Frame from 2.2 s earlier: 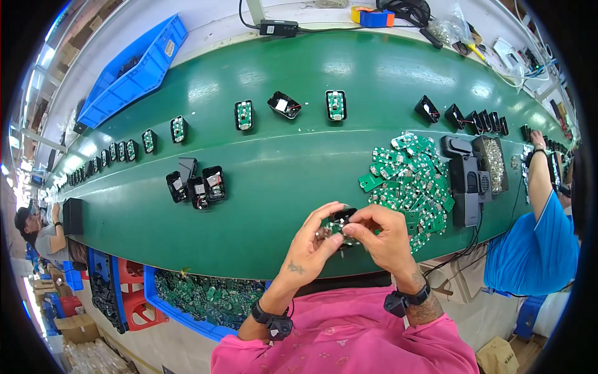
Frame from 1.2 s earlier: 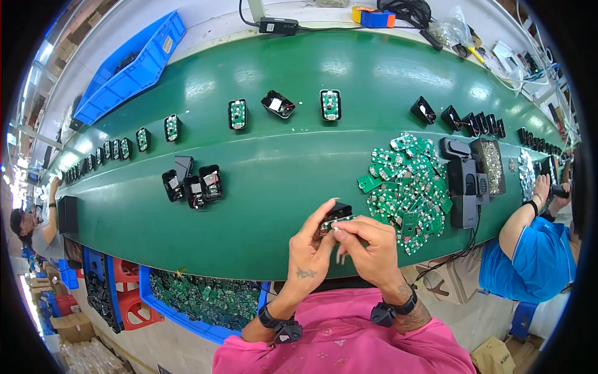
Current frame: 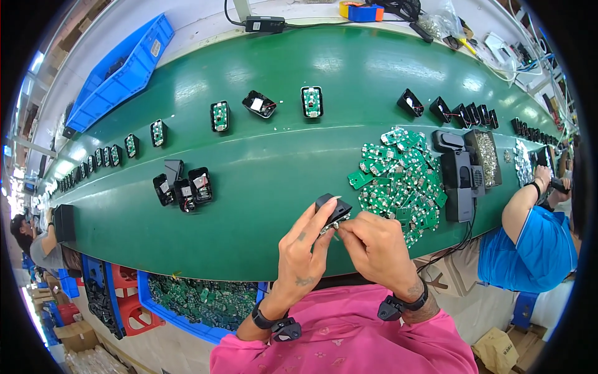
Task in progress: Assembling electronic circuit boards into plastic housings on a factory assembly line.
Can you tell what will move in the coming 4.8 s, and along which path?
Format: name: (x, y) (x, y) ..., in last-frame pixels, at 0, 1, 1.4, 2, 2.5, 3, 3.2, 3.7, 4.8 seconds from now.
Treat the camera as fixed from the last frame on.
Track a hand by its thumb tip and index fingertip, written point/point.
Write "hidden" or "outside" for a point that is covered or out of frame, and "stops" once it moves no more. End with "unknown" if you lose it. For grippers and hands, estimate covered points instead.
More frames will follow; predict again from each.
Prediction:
black plastic housing: (334, 209) (324, 208) (333, 211) (320, 205) (325, 207) (323, 213) (323, 213) (323, 209) (255, 179)
green circuit board: (336, 222) (323, 225) (338, 235) (323, 220) (329, 216) (324, 217) (324, 217) (323, 211) (255, 179)
left hand: (329, 230)/(330, 199) (327, 232)/(316, 194) (332, 230)/(329, 196) (317, 217)/(309, 187) (312, 224)/(308, 190) (316, 213)/(312, 196) (317, 212)/(312, 195) (314, 206)/(313, 192) (254, 171)/(252, 158)
right hand: (346, 234)/(345, 231) (328, 234)/(334, 228) (343, 218)/(346, 233) (333, 221)/(335, 230) (335, 214)/(335, 225) (330, 217)/(343, 228) (329, 215)/(345, 227) (329, 211)/(328, 186) (280, 140)/(280, 125)

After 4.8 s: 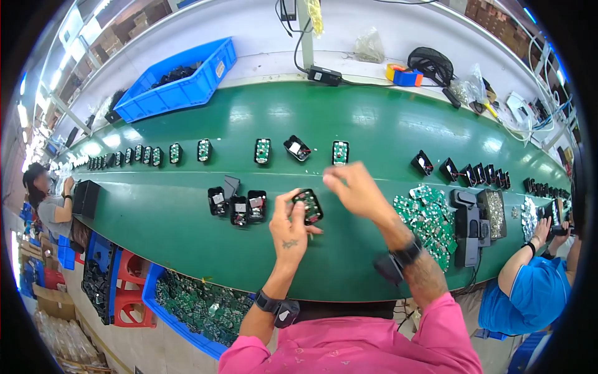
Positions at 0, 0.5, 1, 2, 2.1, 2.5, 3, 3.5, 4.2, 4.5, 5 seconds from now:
black plastic housing: (307, 207) (289, 142) (308, 143) (296, 144) stops
green circuit board: (307, 207) (289, 142) (310, 143) (296, 143) stops
black plastic housing: (297, 148) (327, 203) (339, 221) (354, 252) (354, 252) (356, 255) (357, 256) (362, 257) (366, 257) (362, 252) (367, 257)
green circuit board: hidden hidden hidden (387, 242) (386, 243) (389, 247) (371, 257) (377, 263) (375, 263) (371, 258) (373, 266)
left hand: (301, 202)/(301, 190) (285, 138)/(284, 132) (315, 160)/(305, 132) (367, 258)/(374, 255) (368, 260)/(374, 256) (370, 265)/(374, 262) (373, 267)/(357, 235) (373, 278)/(365, 242) (374, 269)/(371, 242) (369, 266)/(365, 237) (368, 272)/(377, 241)
right hand: (326, 180)/(328, 167) (323, 211)/(336, 185) (398, 206)/(402, 188) (397, 252)/(397, 240) (394, 253)/(395, 240) (392, 257)/(392, 247) (383, 265)/(381, 258) (385, 269)/(381, 261) (375, 266)/(376, 261) (379, 266)/(383, 264) (383, 274)/(386, 273)

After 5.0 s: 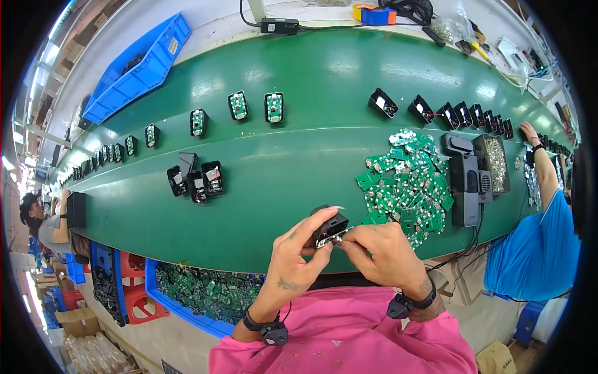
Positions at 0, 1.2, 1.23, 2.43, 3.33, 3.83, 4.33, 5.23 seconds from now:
black plastic housing: (329, 225) (342, 228) (342, 228) (332, 230) (305, 229) (304, 230) (302, 223) (294, 229)
green circuit board: (333, 237) (340, 240) (340, 240) (346, 245) (308, 232) (308, 230) (307, 222) hidden
left hand: (328, 244)/(332, 207) (341, 246)/(347, 208) (341, 247)/(347, 209) (331, 243)/(334, 211) (299, 229)/(299, 211) (294, 225)/(295, 206) (292, 223)/(295, 204) (290, 239)/(281, 220)
right hand: (346, 247)/(351, 245) (358, 247)/(362, 246) (359, 247)/(362, 246) (353, 233)/(358, 250) (312, 236)/(327, 245) (306, 232)/(308, 206) (304, 226)/(304, 198) (297, 238)/(290, 209)

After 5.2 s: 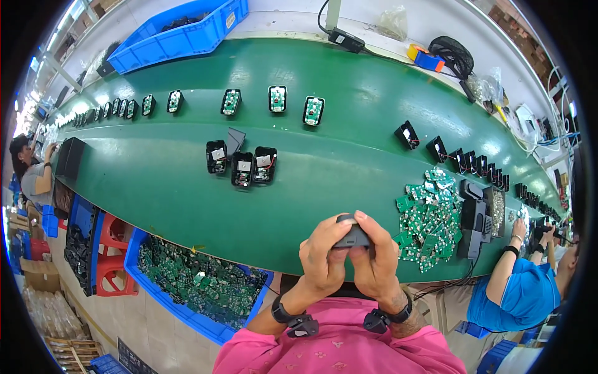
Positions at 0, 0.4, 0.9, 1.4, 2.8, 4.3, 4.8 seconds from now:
black plastic housing: (278, 99) (278, 99) (278, 99) (278, 99) (329, 212) (315, 111) (312, 111)
green circuit board: (278, 98) (278, 98) (278, 98) (278, 98) (329, 210) (315, 109) (312, 110)
black plastic housing: (351, 234) (354, 224) (352, 224) (329, 228) (259, 208) stops
black plastic housing: (406, 136) (406, 136) (406, 136) (406, 136) (406, 136) (406, 136) (379, 131)
left hand: (349, 243)/(346, 222) (347, 226)/(350, 210) (326, 207)/(348, 195) (328, 221)/(327, 209) (325, 222)/(338, 176) (326, 102)/(311, 88) (386, 140)/(382, 117)
right hand: (348, 243)/(357, 214) (352, 236)/(356, 205) (355, 236)/(363, 198) (344, 242)/(352, 207) (347, 206)/(350, 179) (410, 235)/(411, 233) (405, 202)/(401, 190)

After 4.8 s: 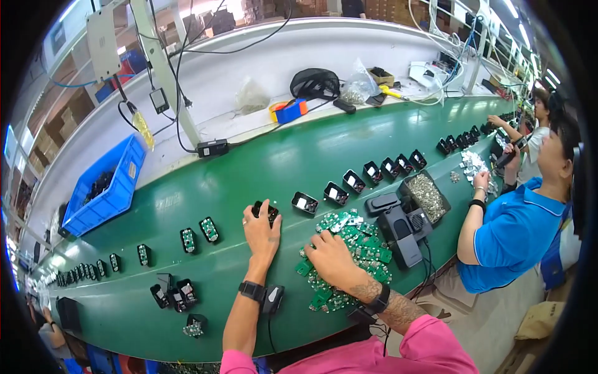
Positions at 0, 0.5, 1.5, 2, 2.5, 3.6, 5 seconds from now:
black plastic housing: (265, 213) (278, 286) (300, 305) (279, 293) (277, 292) (277, 295) (274, 301)
green circuit board: hidden (306, 249) (298, 285) (281, 291) (278, 299) (279, 302) (285, 303)
left hand: (279, 215)/(264, 199) (281, 283)/(289, 271) (310, 305)/(305, 298) (298, 304)/(278, 276) (298, 306)/(278, 278) (291, 305)/(277, 285) (291, 315)/(279, 283)
right hand: (319, 256)/(312, 249) (314, 248)/(312, 245) (304, 282)/(306, 274) (295, 300)/(294, 292) (296, 309)/(292, 303) (298, 305)/(293, 304) (301, 296)/(305, 297)

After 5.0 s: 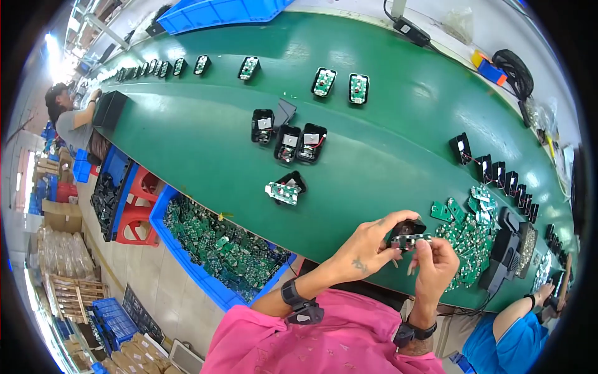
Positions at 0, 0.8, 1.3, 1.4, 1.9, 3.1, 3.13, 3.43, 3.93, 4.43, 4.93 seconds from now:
black plastic housing: (406, 231) (413, 222) (411, 226) (412, 227) (390, 198) (420, 111) stops
green circuit board: (411, 241) (414, 236) (409, 229) (411, 228) (390, 198) (420, 110) stops
black plastic housing: (311, 143) (311, 143) (311, 143) (311, 143) (311, 143) (402, 231) (403, 232) (411, 223) (403, 224) (416, 226) (427, 237)
green circuit board: hidden hidden hidden hidden hidden (468, 207) (467, 212) (430, 228) (415, 227) (415, 233) (423, 240)
left hand: (397, 253)/(415, 213) (389, 231)/(407, 204) (398, 224)/(403, 204) (398, 223)/(402, 205) (383, 200)/(383, 174) (398, 235)/(403, 229) (399, 233)/(403, 230) (414, 232)/(415, 228) (409, 233)/(409, 231) (409, 237)/(415, 207) (419, 243)/(424, 216)
right hand: (419, 242)/(418, 244) (412, 241)/(413, 249) (407, 233)/(415, 226) (405, 232)/(416, 212) (397, 193)/(396, 172) (466, 206)/(467, 204) (470, 206)/(469, 208) (422, 240)/(427, 228) (420, 245)/(425, 233) (420, 251)/(426, 237) (428, 244)/(427, 240)

